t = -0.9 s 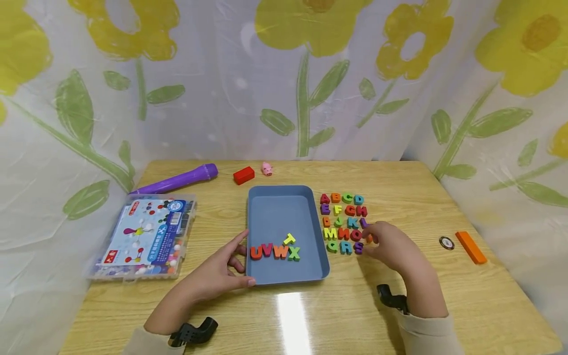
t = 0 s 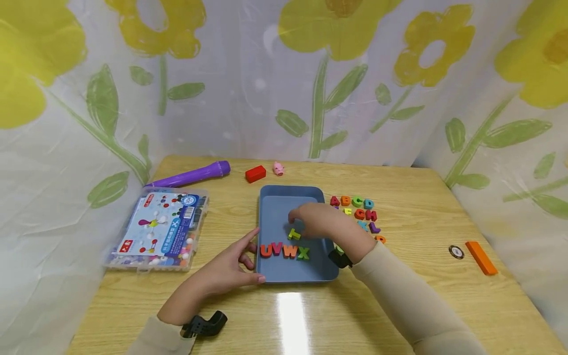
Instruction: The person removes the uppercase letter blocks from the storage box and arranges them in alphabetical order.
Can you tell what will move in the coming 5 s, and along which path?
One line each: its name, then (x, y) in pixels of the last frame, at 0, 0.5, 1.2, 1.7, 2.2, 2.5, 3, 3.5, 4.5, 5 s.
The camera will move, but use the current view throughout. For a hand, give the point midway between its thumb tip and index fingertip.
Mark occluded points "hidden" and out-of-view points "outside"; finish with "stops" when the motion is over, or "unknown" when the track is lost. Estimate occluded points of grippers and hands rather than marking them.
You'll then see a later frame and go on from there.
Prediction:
yellow letter T block: (294, 235) (291, 233) (379, 233) (382, 253) stops
red-orange letter U block: (266, 250) (266, 250) (266, 250) (266, 250) (266, 250) (266, 250) (267, 246) (330, 222) (343, 264) (343, 264)
right hand: (289, 230) (283, 234) (370, 234) (374, 254) (331, 234) (267, 240) (261, 248) (322, 229) (334, 243) (272, 238)

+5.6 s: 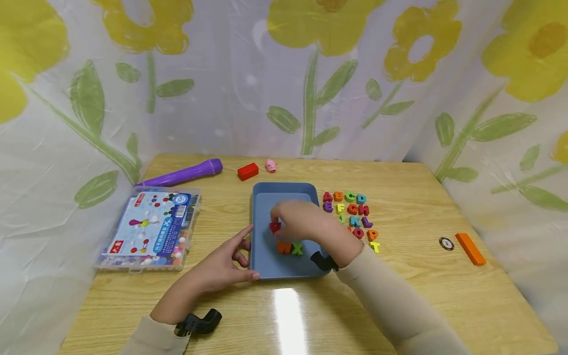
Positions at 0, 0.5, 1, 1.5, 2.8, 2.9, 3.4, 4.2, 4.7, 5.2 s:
crimson letter V block: (275, 227) (356, 240) (350, 259) stops
orange letter W block: (283, 247) (283, 247) (283, 247) (283, 247) (358, 231) (365, 243) (365, 261) hidden hidden (366, 261)
green letter X block: (297, 248) (297, 248) (297, 248) (297, 248) (297, 248) (297, 248) (297, 248) (297, 248) (298, 246) (358, 229)
right hand: (271, 232) (343, 244) (341, 264) (310, 234) (351, 233) (360, 245) (359, 260) (293, 236) (295, 248) (350, 233)

